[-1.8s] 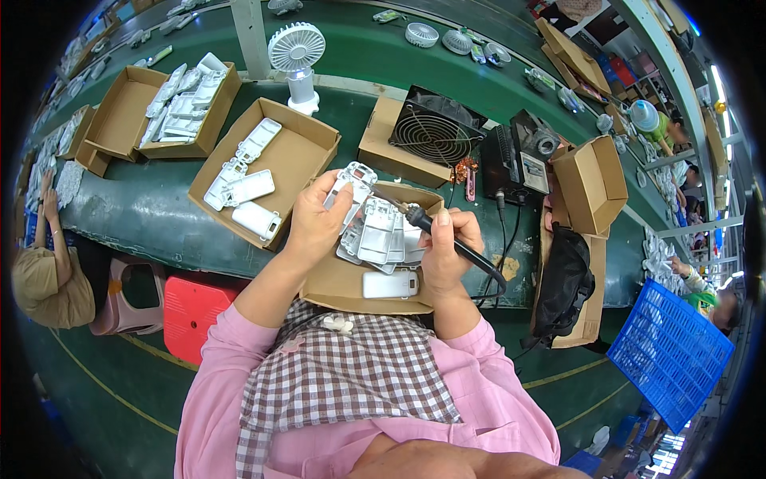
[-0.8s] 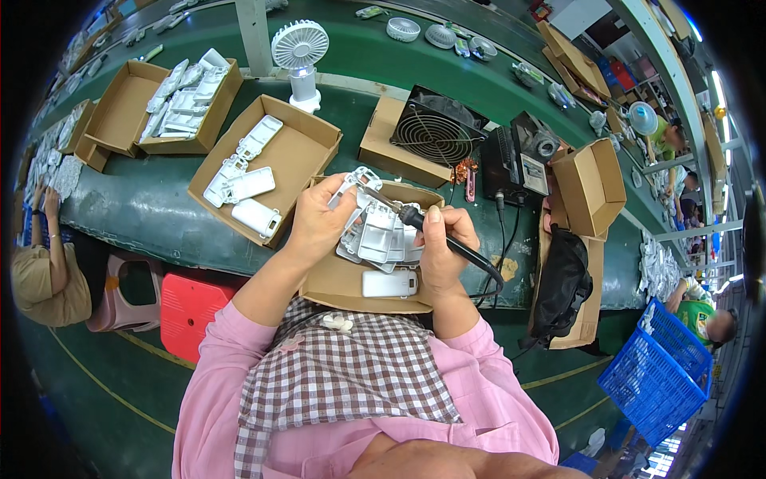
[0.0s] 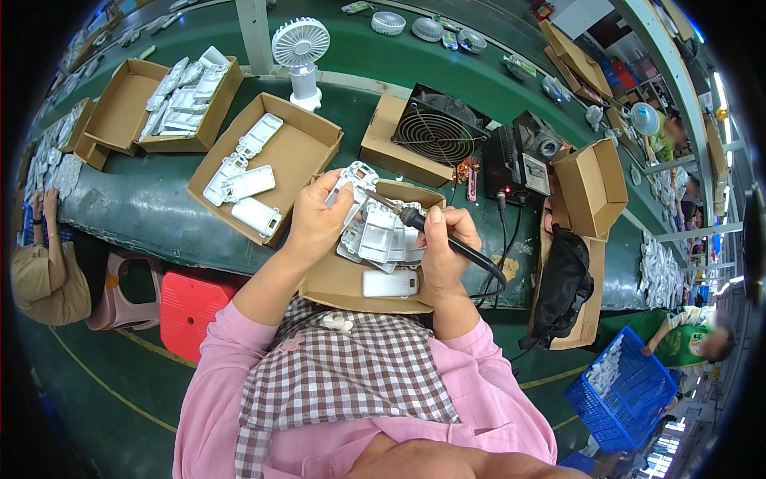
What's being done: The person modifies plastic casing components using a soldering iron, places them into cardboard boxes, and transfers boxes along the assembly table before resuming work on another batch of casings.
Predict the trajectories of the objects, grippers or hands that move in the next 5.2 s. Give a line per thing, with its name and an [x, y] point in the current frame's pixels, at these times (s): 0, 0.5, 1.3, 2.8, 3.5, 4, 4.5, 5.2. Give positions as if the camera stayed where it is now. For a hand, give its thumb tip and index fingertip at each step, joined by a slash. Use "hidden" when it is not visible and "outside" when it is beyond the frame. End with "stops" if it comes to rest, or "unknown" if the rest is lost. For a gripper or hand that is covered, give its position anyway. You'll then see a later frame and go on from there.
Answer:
white plastic casing: [351, 190] [351, 189] [237, 212] [210, 196] hidden hidden hidden hidden
bunch of white plastic casings: [243, 169] [243, 169] [243, 169] [213, 164] [216, 168] [216, 161] [218, 171] [243, 132]
shallow cardboard box: [266, 168] [266, 168] [266, 168] [226, 183] stops
left hand: [353, 186]/[364, 183] [352, 186]/[363, 182] [267, 233]/[266, 231] [180, 174]/[176, 177] [220, 184]/[210, 181] [201, 173]/[195, 157] [213, 184]/[205, 161] [242, 144]/[236, 134]
right hand: [432, 211]/[432, 224] [431, 211]/[432, 224] [446, 207]/[446, 221] [433, 202]/[433, 217] [435, 204]/[435, 219] stops

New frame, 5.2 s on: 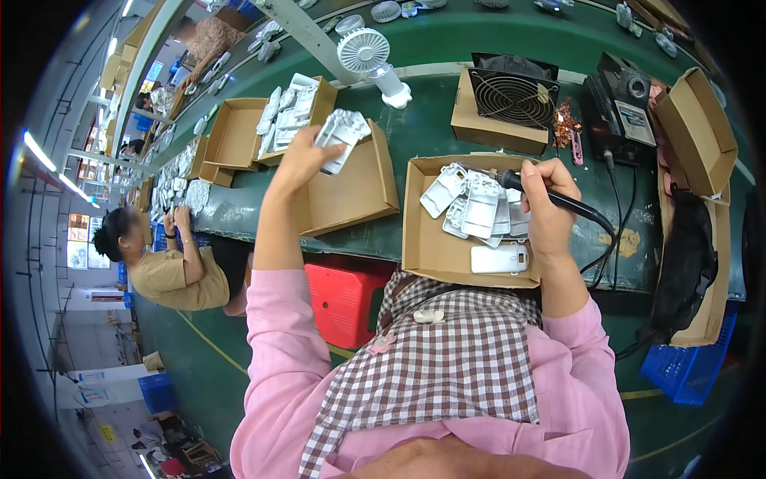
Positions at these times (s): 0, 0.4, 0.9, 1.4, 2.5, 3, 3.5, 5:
black soldering iron: [541, 192] [543, 193] [545, 190] [545, 192] [553, 205] [542, 205] [538, 201] [544, 213]
bunch of white plastic casings: [340, 137] [390, 94] [315, 178] [321, 158] [443, 160] [448, 160] [447, 160] [444, 154]
left hand: [342, 146]/[337, 139] [370, 116]/[370, 97] [303, 175]/[310, 166] [330, 160]/[331, 155] [451, 172]/[444, 151] [459, 174]/[449, 153] stops
right hand: [526, 165]/[529, 181] [526, 165]/[527, 182] [529, 165]/[531, 180] [532, 165]/[534, 180] [550, 181]/[550, 192] [531, 179]/[535, 193] [530, 177]/[533, 192] [545, 190]/[546, 200]

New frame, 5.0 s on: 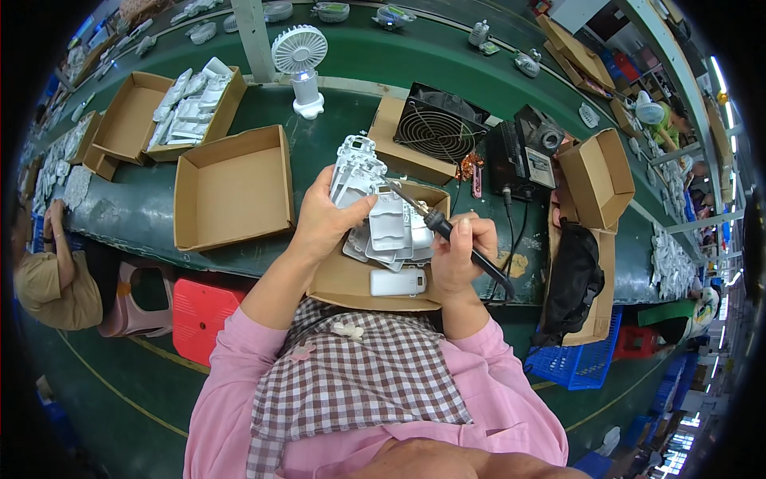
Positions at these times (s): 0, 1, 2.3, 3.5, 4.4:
bunch of white plastic casings: [357, 175] [347, 171] [359, 177] [335, 161] [313, 214]
left hand: [373, 199]/[361, 175] [367, 192]/[352, 170] [364, 189]/[361, 176] [339, 181]/[336, 161] [330, 256]/[335, 228]
right hand: [461, 222]/[458, 231] [449, 228]/[451, 238] [442, 219]/[446, 232] [438, 217]/[443, 225] [452, 210]/[449, 217]

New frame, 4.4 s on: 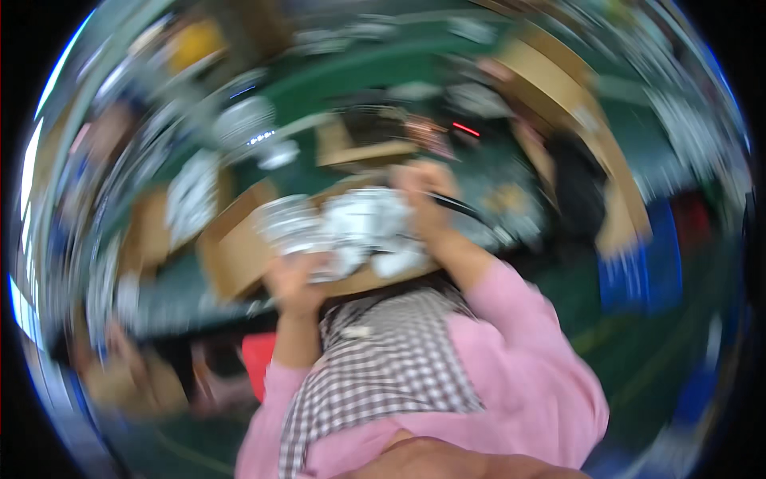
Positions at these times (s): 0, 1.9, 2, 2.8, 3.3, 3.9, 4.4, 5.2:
black soldering iron: [436, 199] [411, 171] [410, 172] [425, 172] [417, 186] [394, 202] [391, 204] [388, 204]
bunch of white plastic casings: [294, 232] [570, 346] [561, 351] [373, 246] [300, 204] [309, 204] stops
left hand: [322, 259]/[316, 236] [574, 410]/[632, 379] [569, 408]/[626, 381] [368, 272]/[382, 228] [302, 206]/[298, 194] [312, 205]/[311, 195] stops
right hand: [402, 177]/[405, 184] [407, 150]/[409, 165] [407, 150]/[409, 165] [413, 165]/[416, 176] [414, 169]/[417, 176] [384, 191]/[392, 194] [377, 195]/[387, 197] [378, 192]/[387, 199]

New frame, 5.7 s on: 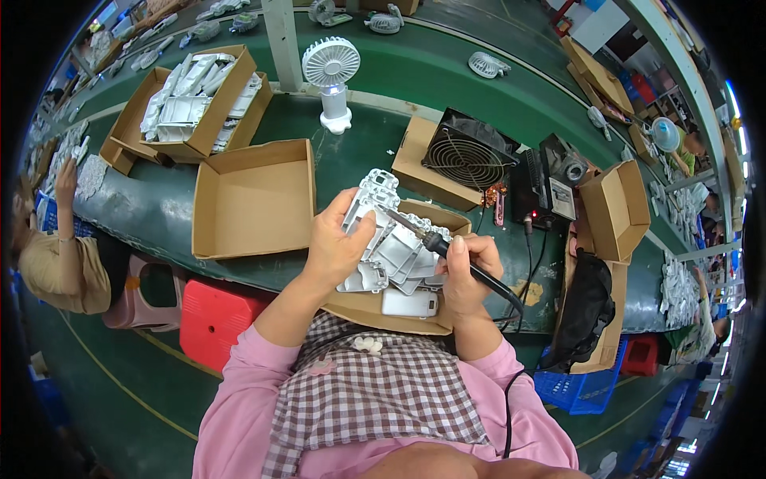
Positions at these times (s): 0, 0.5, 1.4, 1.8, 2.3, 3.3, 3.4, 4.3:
black soldering iron: [456, 257] [454, 257] [462, 259] [459, 257] [458, 255] [524, 258] [542, 252] [563, 174]
bunch of white plastic casings: [371, 204] [373, 205] [370, 206] [370, 210] [371, 210] [368, 232] [369, 233] [296, 325]
left hand: [373, 215]/[373, 196] [374, 218]/[373, 200] [374, 207]/[379, 204] [376, 210]/[382, 207] [375, 210]/[382, 210] [375, 231]/[372, 212] [373, 235]/[369, 213] outside
right hand: [455, 240]/[457, 252] [450, 240]/[454, 250] [461, 248]/[462, 253] [454, 240]/[457, 248] [458, 238]/[460, 248] [527, 241]/[521, 254] [553, 242]/[544, 253] [573, 169]/[567, 165]

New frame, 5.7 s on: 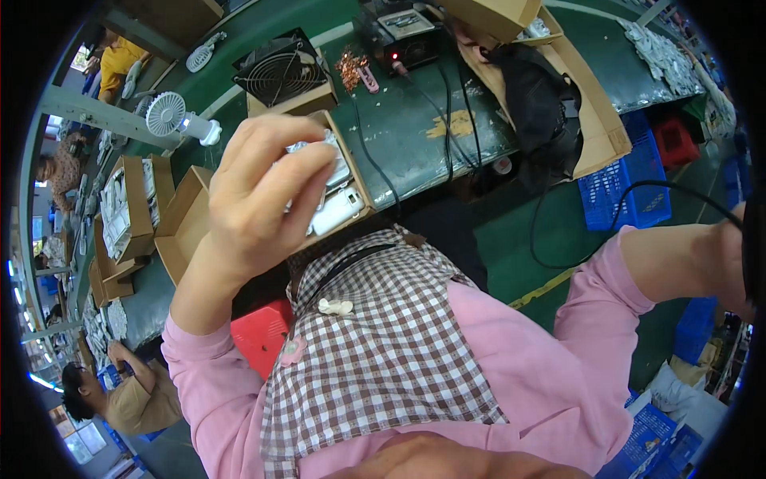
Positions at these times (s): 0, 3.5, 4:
left hand: [320, 161]/[325, 151] [190, 250]/[189, 244] [201, 245]/[200, 241]

